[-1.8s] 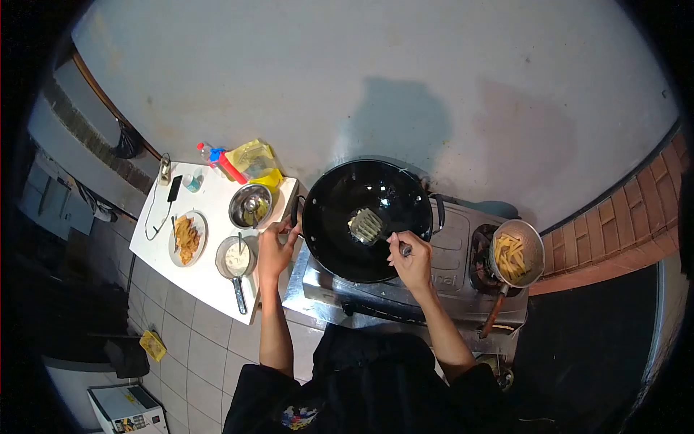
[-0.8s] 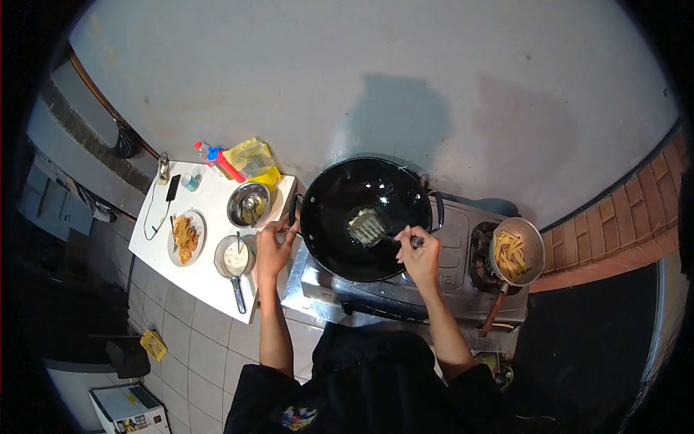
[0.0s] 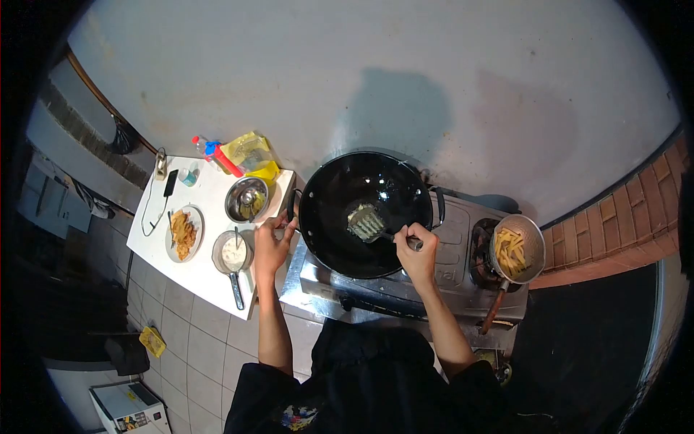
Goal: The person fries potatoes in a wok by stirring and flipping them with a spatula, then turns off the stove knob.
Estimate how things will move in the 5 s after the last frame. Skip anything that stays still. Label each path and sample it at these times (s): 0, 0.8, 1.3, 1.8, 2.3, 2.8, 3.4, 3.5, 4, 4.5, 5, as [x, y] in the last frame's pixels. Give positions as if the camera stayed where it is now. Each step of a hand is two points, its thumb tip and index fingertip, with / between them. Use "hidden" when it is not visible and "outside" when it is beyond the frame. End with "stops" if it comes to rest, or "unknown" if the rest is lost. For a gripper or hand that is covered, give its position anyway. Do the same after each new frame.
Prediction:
slotted metal spatula: [374, 228] [374, 226] [372, 225] [370, 215] [388, 222] [367, 208] [376, 207] [376, 208] [368, 221] [365, 231] [365, 238]
small bunch of pale potato sticks: [362, 218] [362, 219] [359, 219] [341, 212] [347, 216] [352, 223] [353, 220] [354, 219] [348, 227] [356, 221] [357, 219]
left hand: [295, 222]/[285, 211] [294, 219]/[286, 212] [292, 217]/[287, 213] [287, 212]/[285, 209] [291, 210]/[285, 206] [281, 239]/[274, 235] [285, 211]/[281, 209] [286, 206]/[282, 205] [285, 208]/[282, 208] [285, 215]/[282, 214] [282, 220]/[279, 218]
right hand: [401, 228]/[407, 240] [398, 225]/[407, 235] [402, 221]/[408, 233] [412, 203]/[408, 217] [411, 201]/[415, 214] [387, 202]/[392, 207] [398, 208]/[399, 213] [398, 210]/[397, 215] [403, 226]/[401, 230] [403, 240]/[401, 243] [398, 250]/[399, 251]

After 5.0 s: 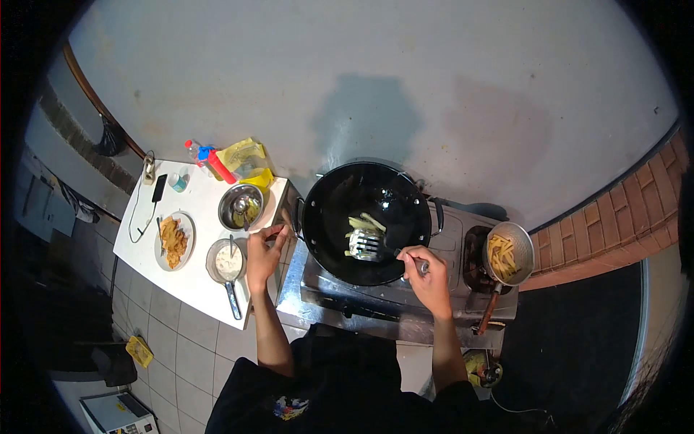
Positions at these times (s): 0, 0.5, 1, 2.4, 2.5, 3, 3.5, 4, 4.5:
slotted metal spatula: [373, 246] [382, 248] [393, 239] [375, 232] [373, 231] [376, 241] [378, 232] [375, 234] [374, 237]
right hand: [405, 257]/[405, 258] [409, 255]/[408, 256] [413, 248]/[414, 248] [414, 232]/[409, 238] [410, 234]/[405, 241] [412, 240]/[407, 247] [406, 235]/[404, 242] stops

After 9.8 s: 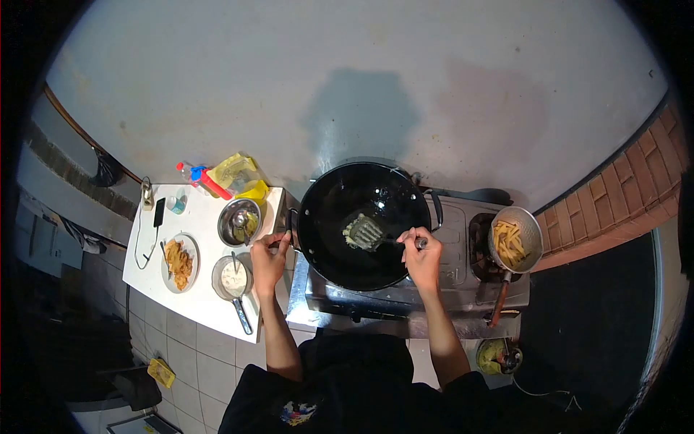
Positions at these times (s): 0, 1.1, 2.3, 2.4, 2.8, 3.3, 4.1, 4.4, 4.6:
slotted metal spatula: [374, 235] [376, 235] [401, 220] [399, 223] [384, 223] [394, 215] [376, 226] [378, 236] [372, 233]
right hand: [409, 229]/[402, 240] [411, 223]/[404, 237] [406, 198]/[418, 207] [400, 194]/[413, 204] [399, 202]/[407, 211] [413, 199]/[420, 210] [413, 218]/[408, 231] [418, 222]/[412, 236] [412, 222]/[406, 237]

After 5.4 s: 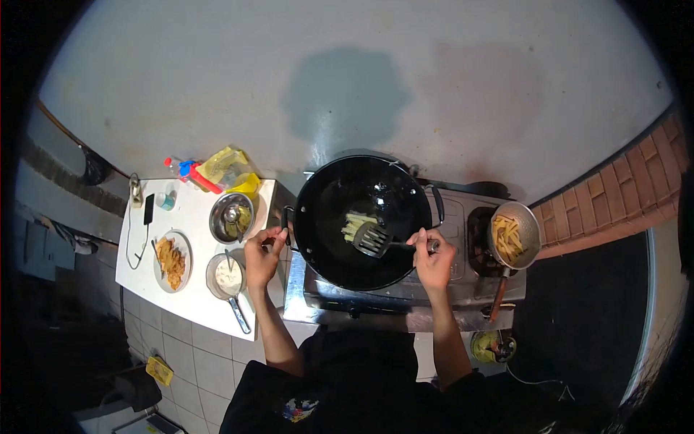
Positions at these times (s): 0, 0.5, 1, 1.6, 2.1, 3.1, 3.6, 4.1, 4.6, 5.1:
slotted metal spatula: [380, 241] [390, 233] [384, 235] [412, 233] [395, 247] [399, 250] [394, 244] [390, 241] stops
right hand: [418, 229]/[414, 241] [436, 236]/[430, 243] [419, 218]/[414, 227] [450, 221]/[444, 232] [432, 233]/[427, 243] [421, 249]/[423, 259] [415, 250]/[418, 258] [411, 252]/[413, 259] [415, 247]/[415, 260] [423, 244]/[420, 258]

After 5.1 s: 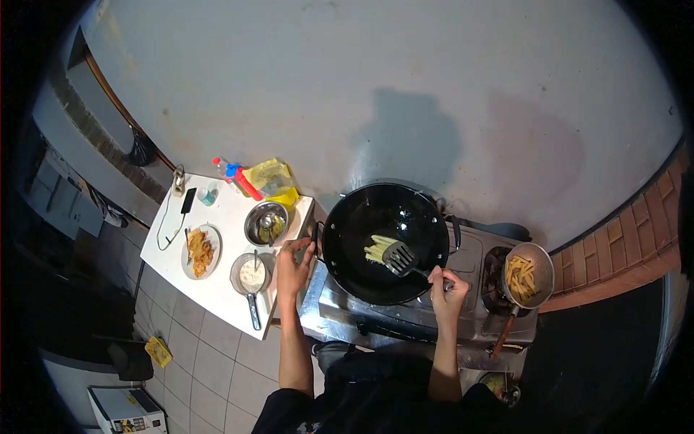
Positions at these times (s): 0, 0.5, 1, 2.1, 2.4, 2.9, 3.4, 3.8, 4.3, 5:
slotted metal spatula: [406, 261] [418, 260] [416, 267] [424, 240] [424, 227] [404, 229] [407, 241] [408, 240] [409, 239] [412, 232]
small bunch of pale potato sticks: [378, 250] [378, 250] [378, 250] [378, 250] [378, 250] [380, 255] [381, 252] [383, 255] [385, 254] [391, 257]
right hand: [436, 268]/[432, 282] [452, 255]/[446, 274] [449, 244]/[451, 270] [447, 247]/[445, 245] [435, 217]/[435, 217] [433, 223]/[427, 226] [428, 235]/[423, 234] [422, 235]/[419, 235] stops

